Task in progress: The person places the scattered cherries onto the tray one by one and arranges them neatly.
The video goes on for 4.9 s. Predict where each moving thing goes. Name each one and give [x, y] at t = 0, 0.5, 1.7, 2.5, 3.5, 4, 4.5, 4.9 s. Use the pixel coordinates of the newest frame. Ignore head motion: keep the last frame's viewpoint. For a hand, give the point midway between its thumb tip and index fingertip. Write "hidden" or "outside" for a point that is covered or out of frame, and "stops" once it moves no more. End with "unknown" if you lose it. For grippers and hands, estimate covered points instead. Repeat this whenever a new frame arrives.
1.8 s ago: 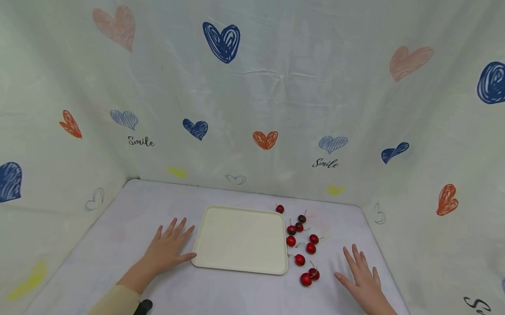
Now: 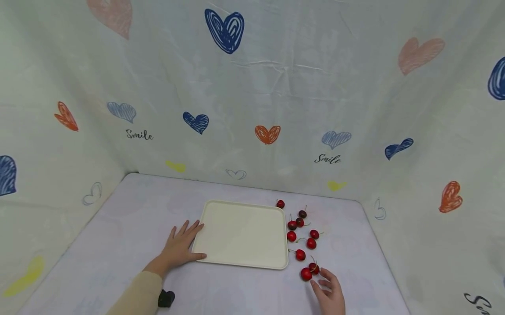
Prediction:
red cherry: [306, 274] [306, 274] [304, 273] [299, 263] [247, 235] [233, 222] [221, 210] [218, 209]
right hand: [317, 279] [316, 279] [305, 278] [298, 266] [243, 238] [229, 225] [218, 213] [215, 210]

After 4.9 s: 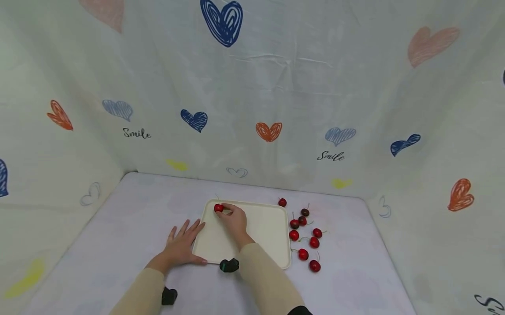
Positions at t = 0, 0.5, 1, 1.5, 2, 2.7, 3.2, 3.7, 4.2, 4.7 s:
right hand: [215, 210] [213, 208] [212, 208] [213, 208] [220, 212] [241, 226] [273, 248] [304, 261] [317, 267] [316, 267]

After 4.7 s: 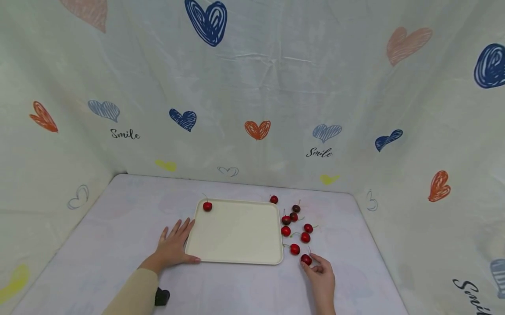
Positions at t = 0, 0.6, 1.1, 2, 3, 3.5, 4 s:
dark red cherry: [306, 260] [306, 260] [301, 256] [257, 239] [228, 213] [223, 208] [221, 207]
right hand: [307, 262] [306, 262] [300, 256] [252, 242] [223, 215] [218, 211] [216, 210]

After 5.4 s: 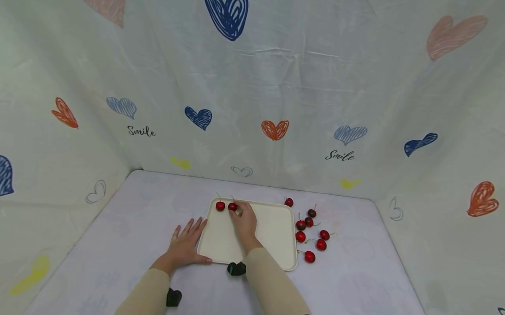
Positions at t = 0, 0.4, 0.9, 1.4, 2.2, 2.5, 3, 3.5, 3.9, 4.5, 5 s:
red cherry: [309, 256] [309, 256] [309, 256] [309, 256] [309, 256] [309, 256] [309, 256] [310, 256] [310, 255] [315, 256] [305, 247]
right hand: [228, 208] [228, 208] [228, 209] [237, 210] [276, 243] [294, 249] [309, 255] [306, 256] [307, 257] [313, 257] [303, 247]

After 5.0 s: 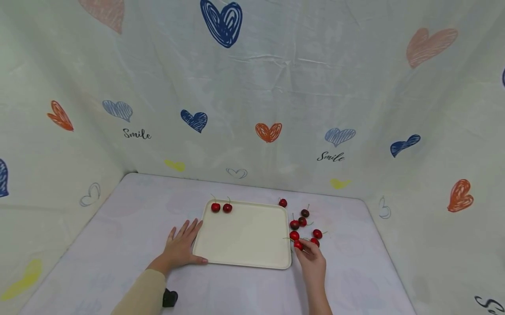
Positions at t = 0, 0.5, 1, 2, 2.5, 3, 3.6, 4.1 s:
red cherry: [298, 245] [277, 237] [261, 227] [243, 212] [239, 210] stops
right hand: [296, 246] [273, 237] [254, 227] [238, 214] [234, 211] stops

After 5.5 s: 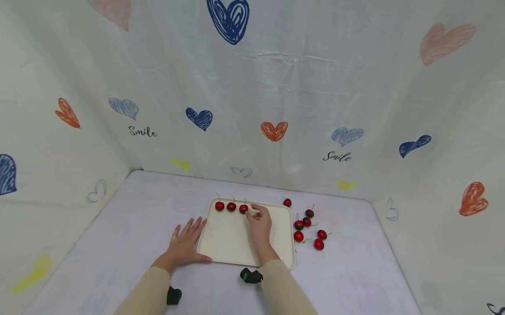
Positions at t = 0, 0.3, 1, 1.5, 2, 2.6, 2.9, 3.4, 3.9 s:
red cherry: [298, 236] [298, 236] [298, 236] [298, 236] [298, 236] [299, 236] [300, 235] [292, 228] [282, 225]
right hand: [246, 210] [256, 213] [283, 225] [296, 234] [299, 237] [298, 237] [300, 235] [291, 228] [276, 224]

